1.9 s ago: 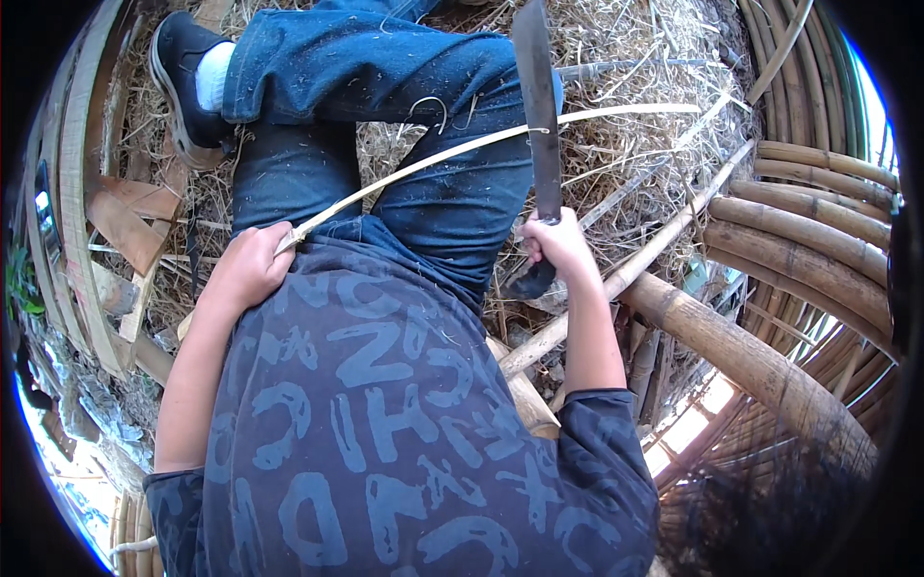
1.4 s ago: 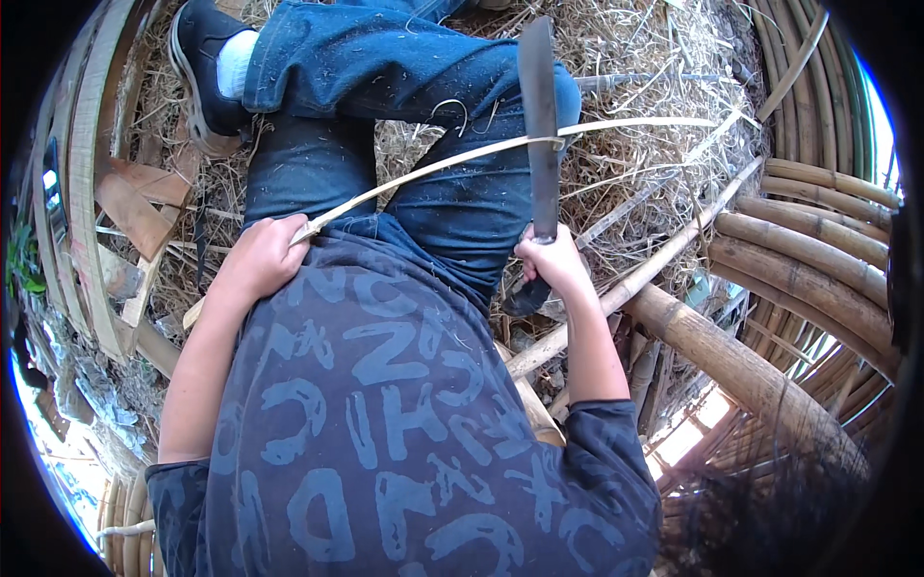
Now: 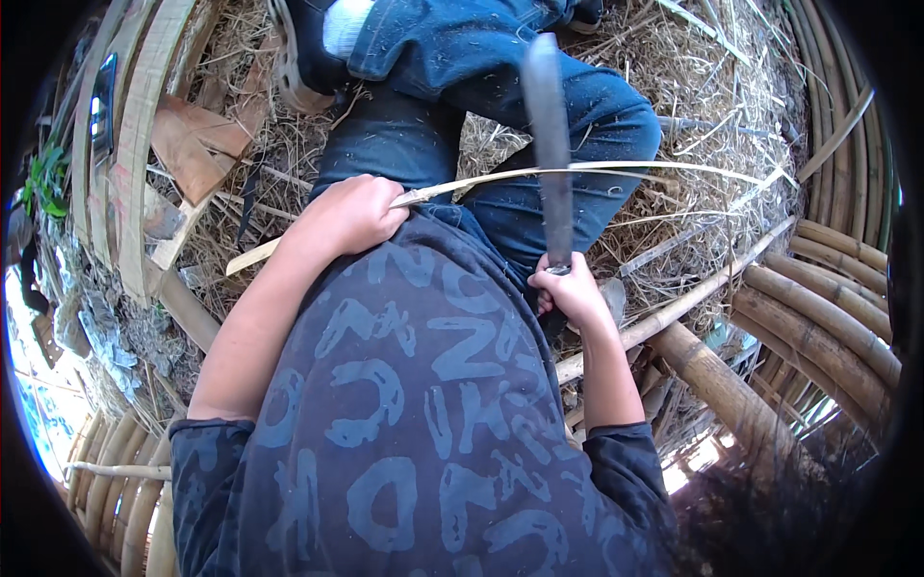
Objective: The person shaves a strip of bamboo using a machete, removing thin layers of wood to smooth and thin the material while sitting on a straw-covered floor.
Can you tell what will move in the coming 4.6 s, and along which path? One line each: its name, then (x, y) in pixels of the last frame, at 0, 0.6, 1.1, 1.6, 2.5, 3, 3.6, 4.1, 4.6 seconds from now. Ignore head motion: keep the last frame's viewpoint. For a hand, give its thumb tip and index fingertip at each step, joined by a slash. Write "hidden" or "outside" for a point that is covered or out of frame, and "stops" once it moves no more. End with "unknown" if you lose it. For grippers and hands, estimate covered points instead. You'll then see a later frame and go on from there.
machete with black handle: (554, 180) (535, 185) (527, 189) (516, 190) (506, 176) (507, 182) (503, 177) (528, 178) (537, 172)
long thin bamboo strip: (505, 175) (482, 179) (476, 180) (474, 179) (484, 173) (480, 177) (475, 180) (480, 185) (503, 178)
left hand: (394, 210)/(384, 209) (402, 209)/(392, 211) (405, 209)/(392, 211) (404, 206)/(394, 209) (409, 204)/(397, 206) (413, 206)/(398, 207) (413, 208)/(398, 209) (430, 210)/(413, 205) (453, 199)/(437, 190)

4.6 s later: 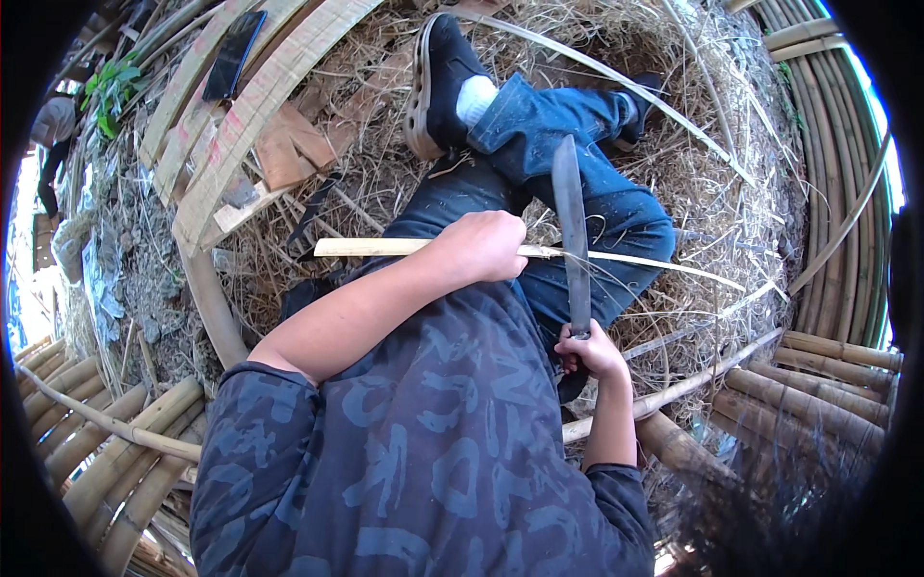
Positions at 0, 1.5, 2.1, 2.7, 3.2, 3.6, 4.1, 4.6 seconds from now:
machete with black handle: (575, 257) (570, 250) (574, 253) (582, 239) (566, 234) (637, 207) (656, 223) (735, 250)
long thin bamboo strip: (556, 252) (566, 240) (573, 222) (565, 193) (572, 123) outside (644, 66) (705, 142)
left hand: (516, 259)/(502, 250) (466, 226)/(449, 217) (473, 212)/(456, 206) (469, 186)/(449, 185) (474, 142)/(451, 146) (483, 45)/(440, 54) (473, 150)/(449, 176) (508, 259)/(479, 252)
right hand: (556, 349)/(565, 347) (550, 334)/(561, 331) (550, 335)/(560, 331) (554, 327)/(565, 323) (548, 333)/(560, 327) (576, 292)/(587, 301) (591, 281)/(593, 293) (655, 304)/(659, 309)

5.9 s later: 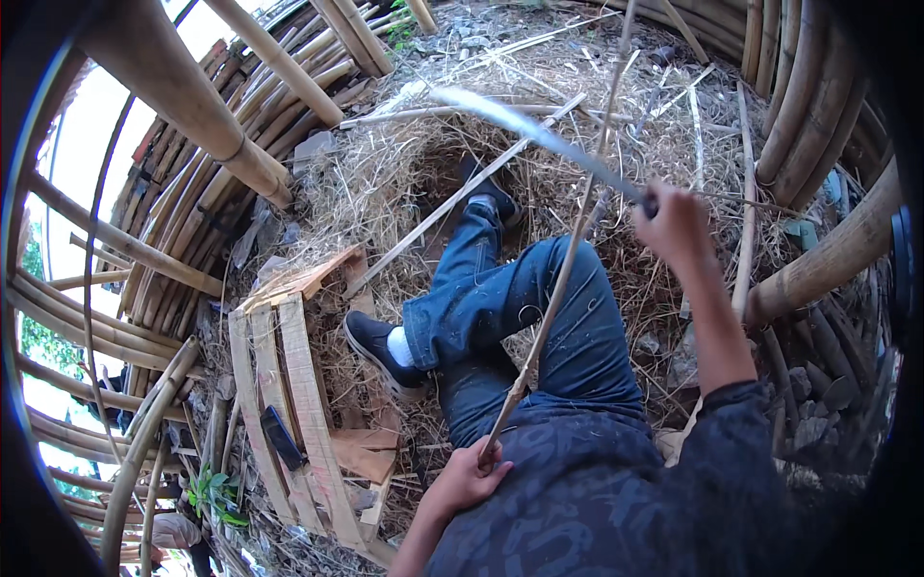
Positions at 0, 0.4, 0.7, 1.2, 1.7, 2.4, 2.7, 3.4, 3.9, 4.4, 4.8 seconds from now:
machete with black handle: (563, 149) (475, 321) (476, 294) (507, 155) (500, 174) (622, 94) (607, 113) (637, 108) (632, 124) (646, 166) (649, 185)
long thin bamboo strip: (575, 238) (536, 228) (538, 216) (516, 226) (486, 223) (579, 235) (567, 229) (593, 243) (556, 281) (451, 356) (451, 356)
left hand: (509, 465)/(494, 461) (490, 442)/(481, 435) (495, 438)/(485, 431) (482, 456)/(469, 453) (459, 451)/(446, 448) (466, 453)/(468, 451) (459, 464)/(465, 455) (455, 467)/(458, 457) (429, 453)/(417, 414) (371, 423)/(380, 324) (376, 422)/(384, 324)
right hand: (638, 208)/(643, 204) (565, 296)/(573, 269) (579, 255)/(590, 230) (620, 164)/(635, 146) (590, 193)/(602, 187) (693, 131)/(703, 120) (666, 132)/(676, 128) (693, 133)/(698, 131) (693, 147)/(697, 141) (704, 184)/(708, 171) (701, 199)/(704, 187)

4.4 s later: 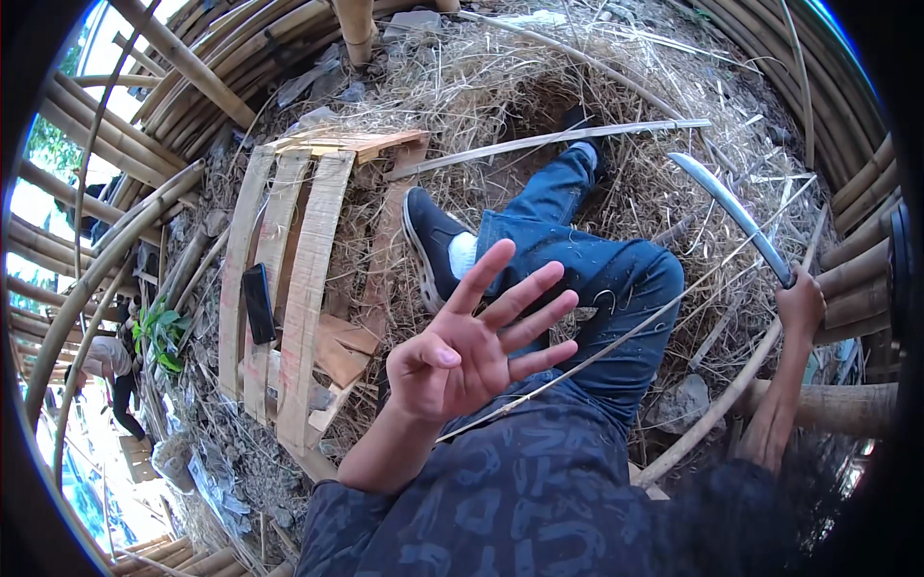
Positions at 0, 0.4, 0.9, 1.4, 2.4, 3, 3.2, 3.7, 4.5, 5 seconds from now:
machete with black handle: (752, 234) (745, 250) (730, 264) (723, 266) (699, 287) (698, 267) (692, 273) (705, 281) (727, 282) (714, 289)
long thin bamboo strip: (624, 338) (624, 338) (624, 338) (624, 338) (624, 338) (589, 337) (577, 339) (576, 354) (572, 351) (610, 340)
left hand: (456, 360)/(506, 238) (468, 364)/(513, 241) (529, 368)/(512, 243) (528, 393)/(511, 244) (552, 388)/(549, 261) (483, 393)/(467, 397) (475, 389)/(457, 401) (412, 424)/(397, 376) (418, 399)/(411, 413) (424, 419)/(406, 424)
right hand: (786, 284)/(795, 277) (776, 293)/(784, 285) (765, 299)/(771, 292) (761, 302)/(765, 294) (740, 318)/(743, 311) (737, 315)/(744, 306) (729, 316)/(737, 308) (734, 328)/(743, 320) (750, 331)/(758, 323) (738, 332)/(747, 325)

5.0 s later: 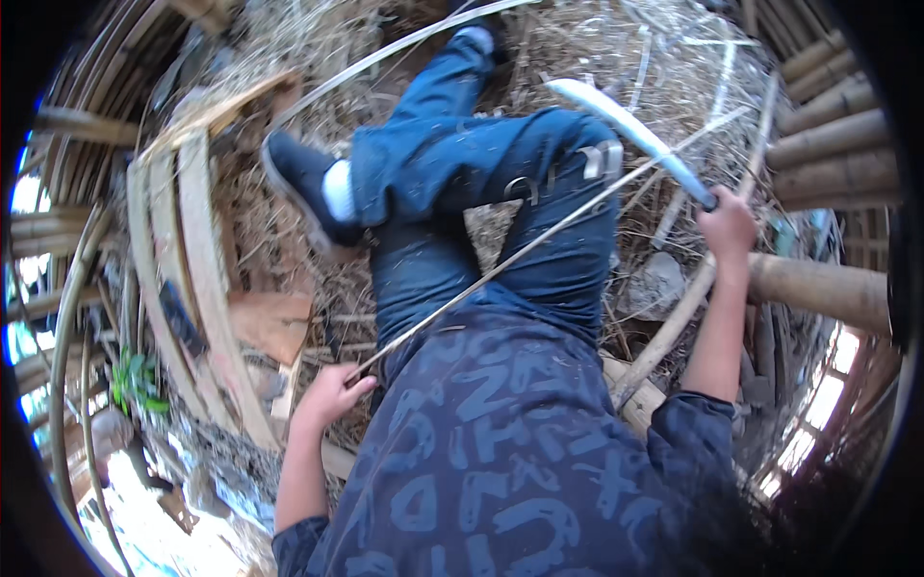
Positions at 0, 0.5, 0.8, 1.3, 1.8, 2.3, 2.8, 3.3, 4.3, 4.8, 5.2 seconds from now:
machete with black handle: (664, 156) (607, 156) (605, 157) (614, 149) (579, 182) (627, 121) (593, 168) (641, 98) (655, 75) (702, 78) (672, 75)
long thin bamboo strip: (549, 235) (545, 220) (535, 219) (528, 198) (528, 202) (531, 201) (535, 193) (545, 180) (551, 172) (566, 151) (563, 140)
left hand: (370, 377)/(356, 386) (369, 383)/(363, 395) (365, 385)/(361, 395) (372, 382)/(368, 391) (378, 380)/(375, 387) (380, 376)/(378, 381) (379, 374)/(378, 378) (380, 369)/(379, 374) (384, 350)/(384, 357) (389, 267)/(386, 280) (390, 243)/(387, 258)
right hand: (704, 203)/(712, 195) (665, 201)/(666, 193) (649, 209)/(655, 201) (674, 201)/(679, 193) (657, 187)/(659, 190) (672, 187)/(674, 179) (674, 177)/(675, 174) (662, 175)/(664, 167) (664, 150)/(670, 148) (731, 129)/(734, 130) (666, 135)/(665, 142)

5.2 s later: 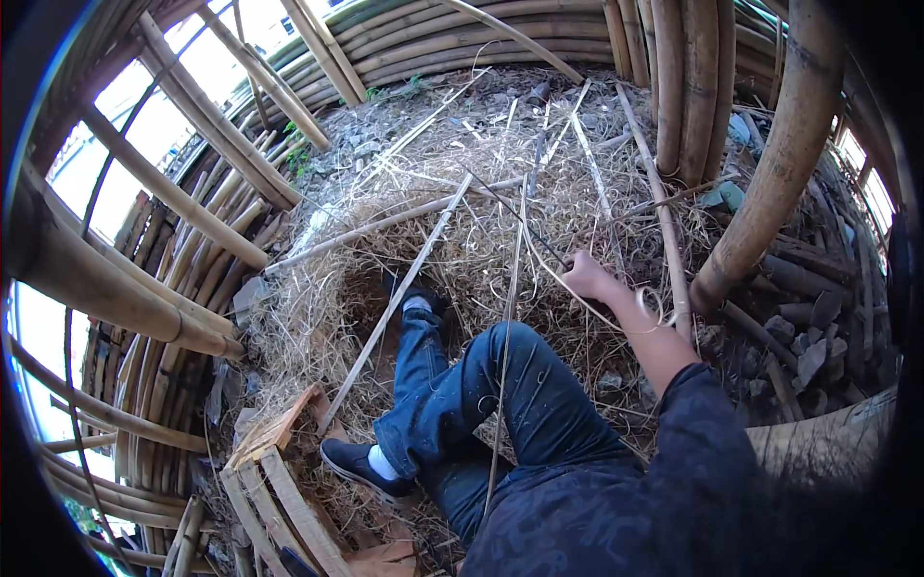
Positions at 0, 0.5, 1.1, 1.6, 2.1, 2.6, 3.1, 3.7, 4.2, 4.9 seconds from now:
machete with black handle: (531, 234) (533, 257) (591, 293) (579, 297) (463, 393) (468, 414) (426, 533) (454, 446) (568, 341) (443, 473)
long thin bamboo strip: (507, 343) (518, 321) (513, 336) (448, 414) (473, 444) (476, 473) (466, 467) (476, 467) (472, 459) (481, 455)
left hand: (439, 478)/(445, 488) (436, 472)/(443, 482) (442, 501)/(450, 511) (441, 529)/(451, 537) (480, 517)/(486, 509) (490, 576)/outside (483, 561)/(487, 571) (504, 563)/(498, 572) (490, 549)/(499, 556) (506, 538)/(514, 544)
right hand: (562, 278)/(567, 282) (589, 239)/(591, 235) (585, 353)/(590, 357) (570, 347)/(576, 351) (493, 457)/(505, 457) (494, 473)/(503, 470) (510, 516)/(504, 505) (527, 437)/(529, 426) (566, 358)/(572, 355) (520, 468)/(520, 456)

